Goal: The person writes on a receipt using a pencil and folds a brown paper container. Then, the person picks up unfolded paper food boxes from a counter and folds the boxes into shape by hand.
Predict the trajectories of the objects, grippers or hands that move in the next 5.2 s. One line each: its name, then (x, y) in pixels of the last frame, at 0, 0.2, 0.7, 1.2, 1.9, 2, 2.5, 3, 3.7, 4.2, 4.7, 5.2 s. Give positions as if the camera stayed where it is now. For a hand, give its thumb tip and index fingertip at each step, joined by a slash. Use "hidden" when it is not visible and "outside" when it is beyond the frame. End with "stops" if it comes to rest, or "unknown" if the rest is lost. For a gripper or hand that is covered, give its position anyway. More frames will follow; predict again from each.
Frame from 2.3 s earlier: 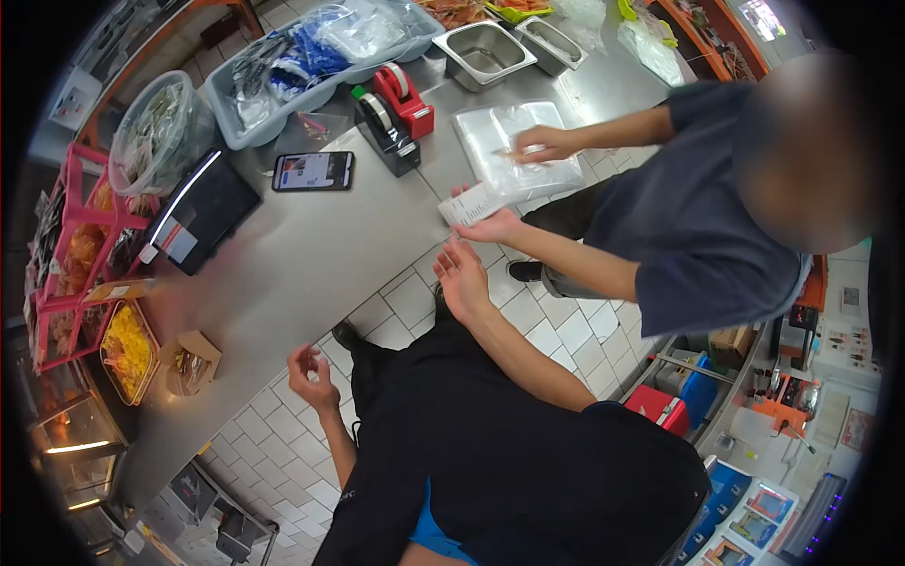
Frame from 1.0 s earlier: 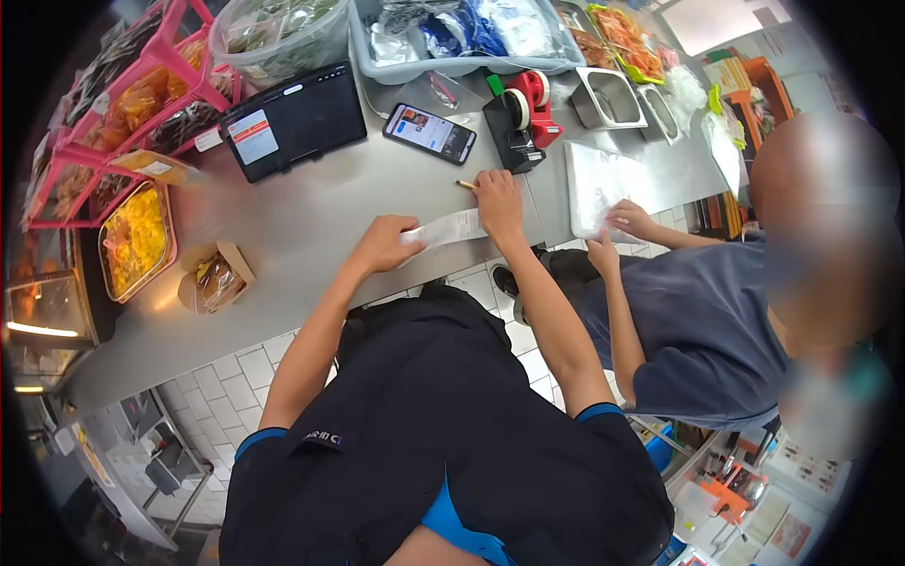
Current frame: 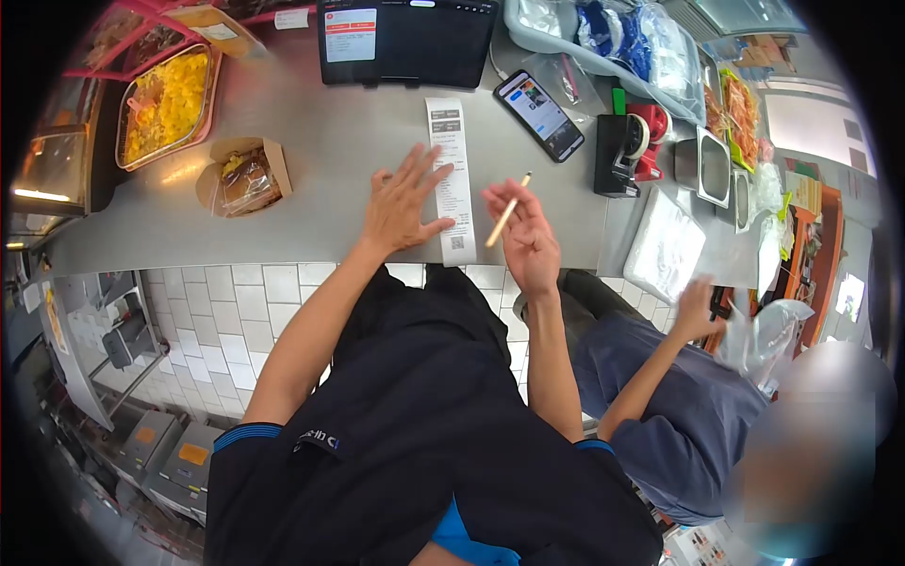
wooden pencil: (508, 211) (515, 218) (478, 219) (480, 223) (400, 111) stops
brown paper food container: (245, 177) (245, 177) (245, 177) (245, 177) (245, 177) (245, 177) (245, 175) (244, 176) (249, 166) (257, 187) stops
left hand: (449, 213)/(447, 164) (449, 209)/(448, 155) (444, 208)/(448, 155) (442, 210)/(447, 158) (429, 222)/(418, 164) (381, 246)/(376, 211) (224, 223)/(204, 193) (226, 221)/(208, 174) (206, 157)/(193, 129) (226, 166)/(242, 137) (222, 189)/(222, 170) (229, 181)/(231, 165)
right hand: (514, 209)/(509, 182) (489, 208)/(494, 193) (457, 194)/(461, 190) (459, 199)/(463, 196) (455, 165)/(464, 153) (462, 164)/(471, 158) (242, 207)/(246, 200) (257, 183)/(241, 154) (253, 185)/(267, 172) (245, 193)/(259, 181) (254, 189)/(264, 186) (250, 188)/(268, 190)

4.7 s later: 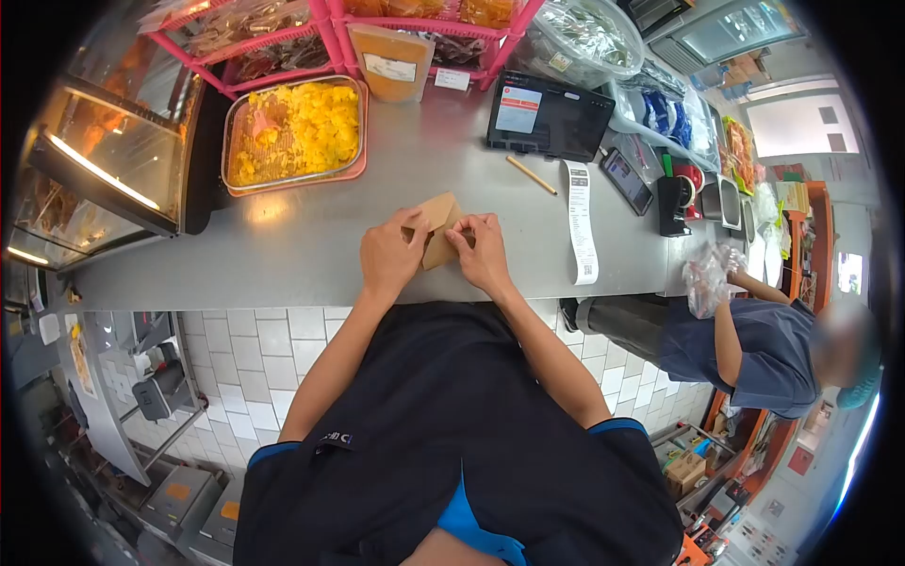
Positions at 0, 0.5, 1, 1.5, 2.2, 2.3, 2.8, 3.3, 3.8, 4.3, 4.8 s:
brown paper food container: (436, 229) (436, 229) (439, 230) (439, 232) (434, 230) (434, 231) (435, 234) (430, 234) (503, 227) (586, 222) (588, 241)
left hand: (422, 226)/(414, 208) (424, 219)/(418, 205) (426, 223)/(417, 208) (430, 227)/(422, 212) (417, 219)/(411, 213) (416, 218)/(411, 216) (415, 227)/(412, 225) (410, 232)/(407, 231) (496, 238)/(509, 201) (583, 245)/(592, 206) (542, 377)/(548, 369)
right hand: (448, 230)/(457, 228) (442, 229)/(452, 233) (446, 233)/(456, 229) (449, 229)/(459, 228) (446, 228)/(453, 226) (446, 231)/(453, 229) (445, 226)/(450, 230) (439, 224)/(447, 225) (515, 237)/(522, 237) (510, 434)/(508, 436) (632, 542)/(631, 540)

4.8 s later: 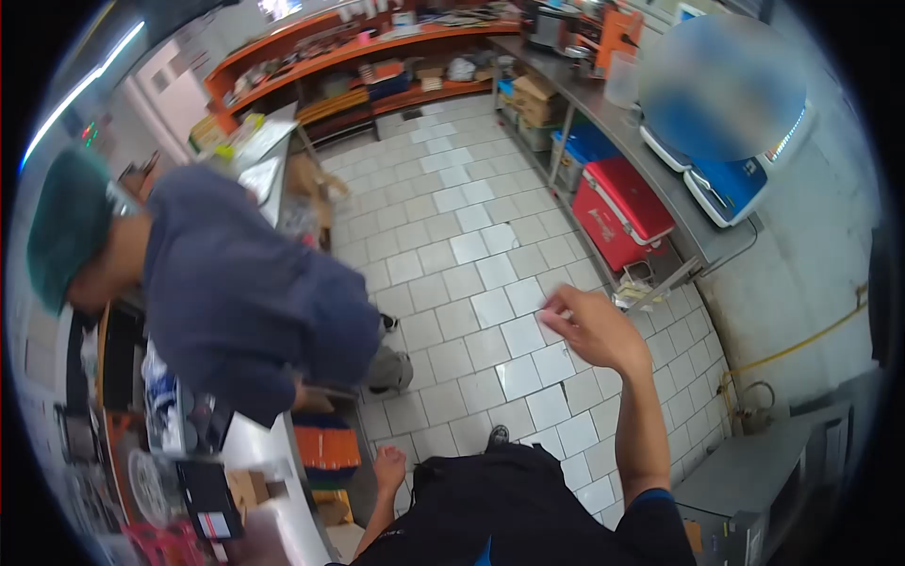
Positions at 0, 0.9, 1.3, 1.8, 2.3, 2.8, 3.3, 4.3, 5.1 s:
stack of flat white unfolded food boxes: hidden (400, 33) (400, 33) (400, 33) (400, 33) (400, 34) (402, 34) (376, 34) (430, 39)
left hand: (402, 450)/(394, 444) (426, 197)/(424, 207) (433, 223)/(427, 232) (403, 158)/(396, 165) (395, 88)/(392, 91) (386, 40)/(382, 39) (388, 40)/(379, 39) (377, 11)/(367, 13) (447, 46)/(446, 51)
right hand: (546, 314)/(552, 304) (516, 63)/(522, 67) (476, 75)/(474, 79) (497, 126)/(499, 129) (483, 107)/(486, 108) (417, 34)/(423, 34) (413, 24)/(413, 27) (407, 29)/(408, 28) (413, 37)/(417, 42)

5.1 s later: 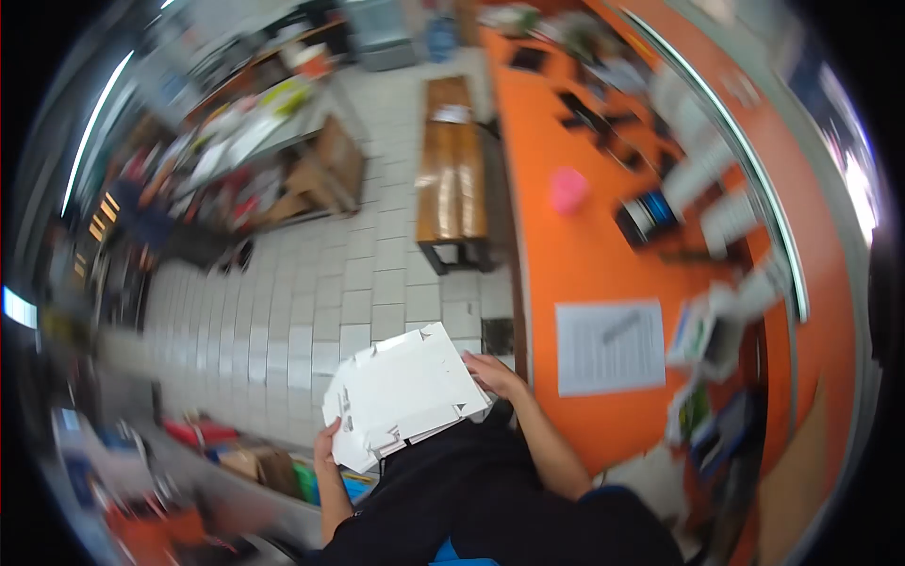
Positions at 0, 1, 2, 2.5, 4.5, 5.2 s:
stack of flat white unfolded food boxes: (403, 393) (228, 381) (140, 365) (129, 324) (147, 208) (145, 213)
left hand: (339, 415)/(350, 410) (224, 414)/(227, 404) (138, 401)/(142, 394) (119, 355)/(123, 347) (134, 212)/(138, 215) (138, 212)/(141, 212)
right hand: (462, 350)/(454, 360) (490, 306)/(513, 302) (238, 303)/(251, 298) (243, 317)/(247, 310) (144, 217)/(146, 215) (139, 213)/(141, 213)

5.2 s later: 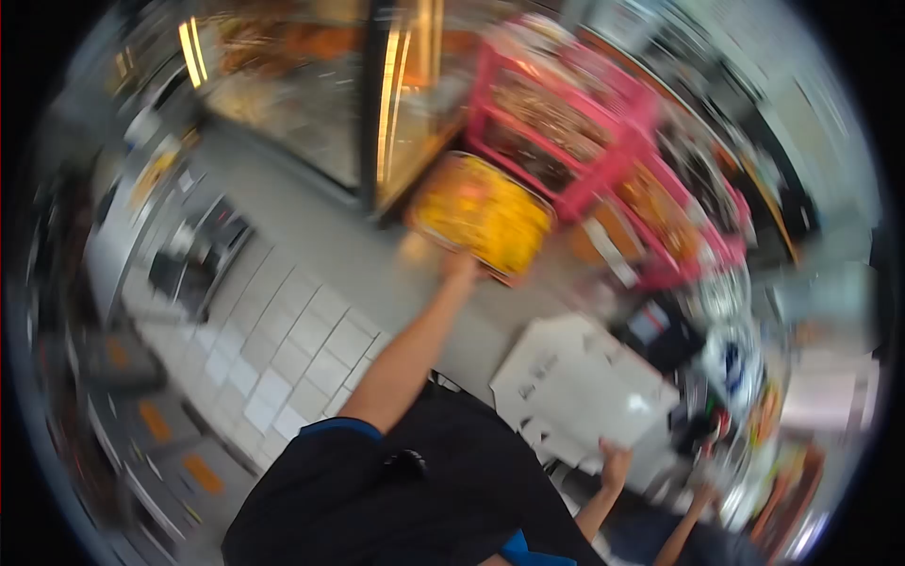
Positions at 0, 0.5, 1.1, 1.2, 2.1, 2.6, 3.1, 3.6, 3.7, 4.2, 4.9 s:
stack of flat white unfolded food boxes: (580, 392) (590, 361) (551, 344) (549, 351) (483, 468) stops
red and white paper food box: hidden hidden hidden hidden hidden hidden (533, 406) (514, 408) (514, 411) (512, 463) (435, 497)
left hand: (472, 238)/(476, 242) (516, 304)/(518, 266) (486, 314)/(482, 292) (489, 315)/(483, 292) (464, 318)/(460, 287) (521, 413)/(534, 391) (565, 379)/(561, 370) (548, 401)/(553, 393) (544, 403)/(546, 394) (459, 494)/(465, 497) (443, 465)/(464, 452)
right hand: (604, 436)/(606, 433) (578, 412)/(592, 403) (567, 394)/(571, 387) (560, 395)/(567, 389) outside (488, 490)/(492, 484) (482, 511)/(485, 499) (491, 480)/(510, 471) (496, 432)/(523, 424) (537, 507)/(547, 469) (441, 531)/(442, 526)

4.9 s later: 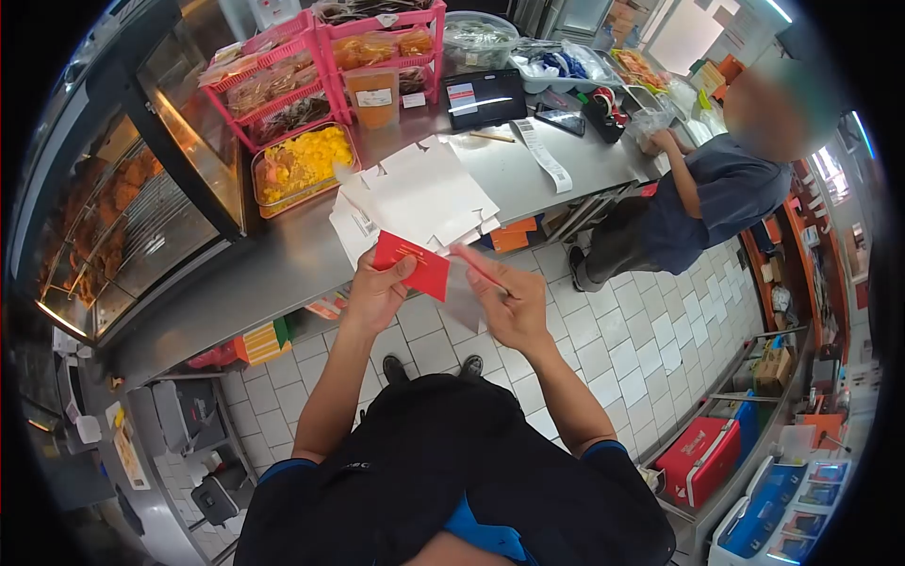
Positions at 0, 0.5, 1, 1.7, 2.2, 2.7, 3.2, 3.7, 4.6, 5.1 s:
red and white paper food box: (431, 276) (431, 287) (420, 283) (478, 235) (456, 256) (431, 233) (448, 262) (421, 295) (416, 235) (417, 241)
left hand: (408, 255)/(411, 236) (432, 282)/(436, 253) (435, 277)/(447, 258) (427, 273)/(417, 267) (412, 262)/(431, 253) (473, 337)/(476, 266) (396, 237)/(408, 220) (402, 268)/(412, 238) (360, 288)/(374, 288) (379, 306)/(378, 285)
right hand: (474, 293)/(446, 267) (477, 284)/(468, 243) (457, 295)/(453, 264) (501, 282)/(484, 272) (458, 297)/(450, 288) (482, 283)/(486, 279) (426, 348)/(432, 299) (447, 327)/(439, 289) (457, 272)/(437, 262) (441, 266)/(430, 261)

